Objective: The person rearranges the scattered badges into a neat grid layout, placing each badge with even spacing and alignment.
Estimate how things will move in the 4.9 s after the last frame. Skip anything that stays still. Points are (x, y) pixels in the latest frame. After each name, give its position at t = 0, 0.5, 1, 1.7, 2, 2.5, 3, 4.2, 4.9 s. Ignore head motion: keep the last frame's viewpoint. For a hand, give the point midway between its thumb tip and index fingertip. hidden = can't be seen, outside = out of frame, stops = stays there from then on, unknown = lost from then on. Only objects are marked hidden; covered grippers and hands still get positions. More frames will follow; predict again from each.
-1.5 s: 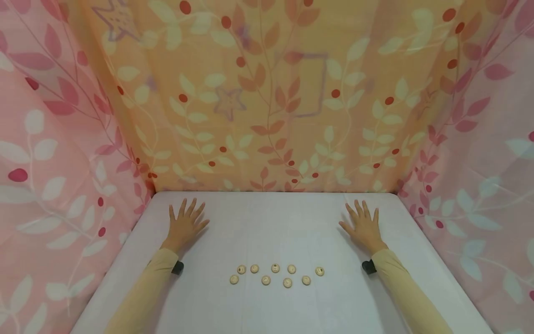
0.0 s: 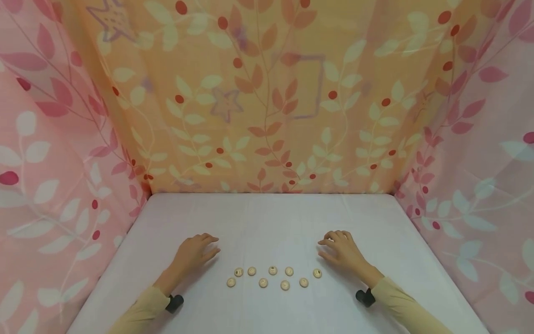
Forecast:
round cream badge with a dark mark: (317, 273) (317, 273) (317, 272) (316, 272) (317, 271) (315, 258) (312, 246) (313, 228) (313, 228)
left hand: (216, 247) (225, 269) (230, 282) stops
right hand: (319, 251) (315, 265) (317, 274) (317, 276) (316, 274) (314, 261) (311, 248) (313, 231) (312, 231)

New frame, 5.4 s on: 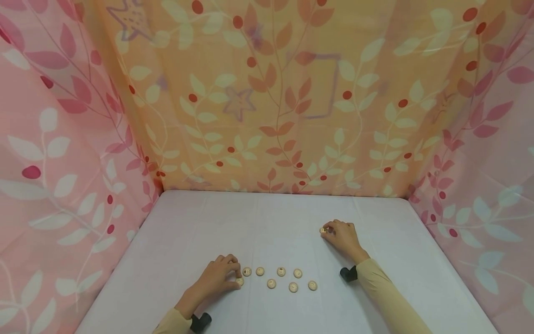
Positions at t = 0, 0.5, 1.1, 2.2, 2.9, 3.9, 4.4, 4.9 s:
round cream badge: (313, 285) (313, 285) (313, 285) (313, 285) (312, 285) (313, 282) (321, 268) (328, 260)
right hand: (322, 233) (325, 237) (320, 246) (308, 274) (309, 290) (310, 286) (318, 271) (326, 262)

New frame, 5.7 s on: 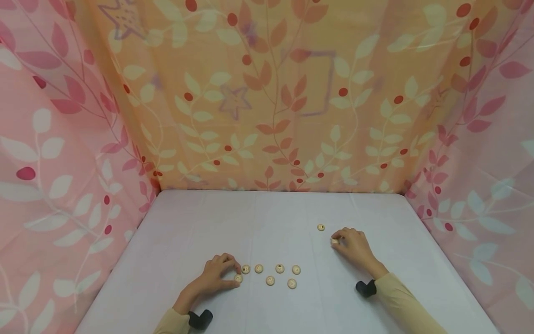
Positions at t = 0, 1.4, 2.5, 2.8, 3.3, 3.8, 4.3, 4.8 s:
round cream badge: (335, 241) (339, 227) stops
right hand: (332, 243) (337, 229) (334, 231) (330, 233) (321, 242) (312, 252) (302, 262) (295, 269)

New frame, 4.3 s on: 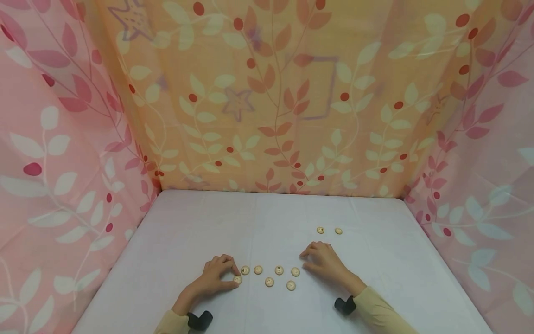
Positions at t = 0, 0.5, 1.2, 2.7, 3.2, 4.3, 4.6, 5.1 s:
round cream badge: (295, 272) (295, 272) (296, 272) (312, 259) (321, 254) (340, 245) (344, 242) (350, 237)
right hand: (302, 264) (295, 271) (295, 274) (311, 262) (321, 258) (339, 247) (344, 244) (351, 239)

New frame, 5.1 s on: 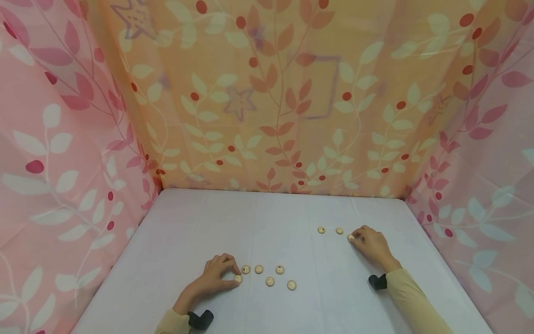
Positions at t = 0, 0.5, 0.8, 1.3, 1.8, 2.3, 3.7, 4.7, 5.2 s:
right hand: (352, 239) (357, 234) (357, 233) (358, 232) (355, 233) (348, 234) (317, 252) (297, 264) (291, 275)

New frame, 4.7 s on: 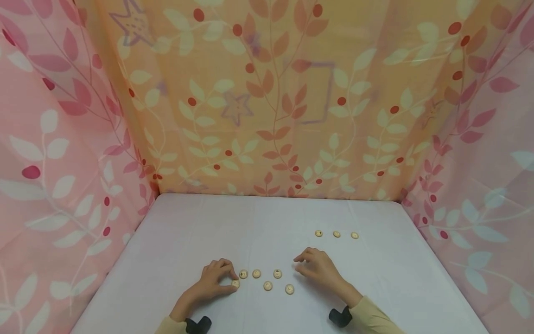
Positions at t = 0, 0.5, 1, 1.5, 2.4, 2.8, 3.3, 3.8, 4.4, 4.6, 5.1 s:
round cream badge: (290, 289) (290, 289) (290, 289) (290, 289) (289, 289) (292, 285) (299, 277) (305, 265) (313, 258) (316, 255) (320, 250)
right hand: (295, 267) (289, 278) (286, 287) (286, 292) (286, 292) (288, 288) (295, 279) (302, 267) (310, 260) (313, 257) (318, 252)

